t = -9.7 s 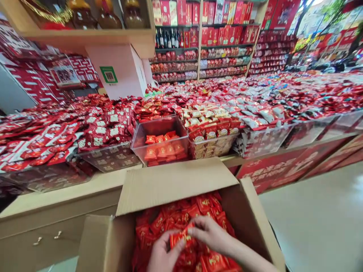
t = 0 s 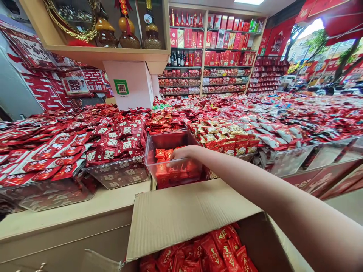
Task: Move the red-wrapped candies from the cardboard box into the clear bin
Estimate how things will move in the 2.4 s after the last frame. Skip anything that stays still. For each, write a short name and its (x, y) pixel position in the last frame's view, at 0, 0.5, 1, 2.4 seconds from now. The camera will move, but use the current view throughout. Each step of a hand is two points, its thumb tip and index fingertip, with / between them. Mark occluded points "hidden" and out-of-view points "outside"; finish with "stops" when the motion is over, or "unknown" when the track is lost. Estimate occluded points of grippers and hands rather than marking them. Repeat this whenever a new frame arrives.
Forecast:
right hand: (167, 172)/(171, 171) (166, 162)/(166, 166) (219, 269)/outside outside

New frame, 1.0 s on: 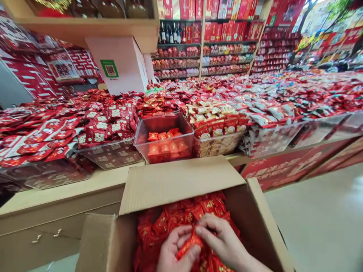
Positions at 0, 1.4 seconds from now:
small stack of red-wrapped candies: (189, 244) (193, 261)
left hand: (196, 243)/(192, 228) (191, 262)/(188, 236)
right hand: (196, 227)/(198, 235) (198, 254)/(198, 253)

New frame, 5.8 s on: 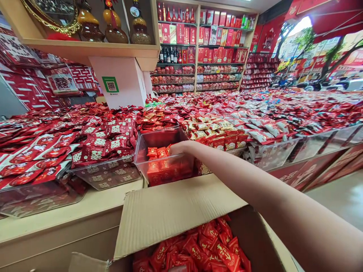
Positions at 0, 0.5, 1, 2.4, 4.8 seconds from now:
right hand: (167, 168)/(175, 166) (168, 167)/(175, 166) (171, 156)/(179, 158) (170, 160)/(178, 160) unknown

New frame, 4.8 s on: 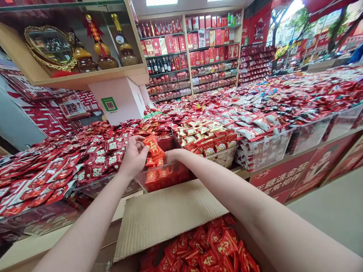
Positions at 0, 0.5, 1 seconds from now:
small stack of red-wrapped candies: (153, 148) (154, 151) (162, 153)
left hand: (149, 147)/(144, 140) (151, 150)/(146, 146) (160, 156)/(158, 151)

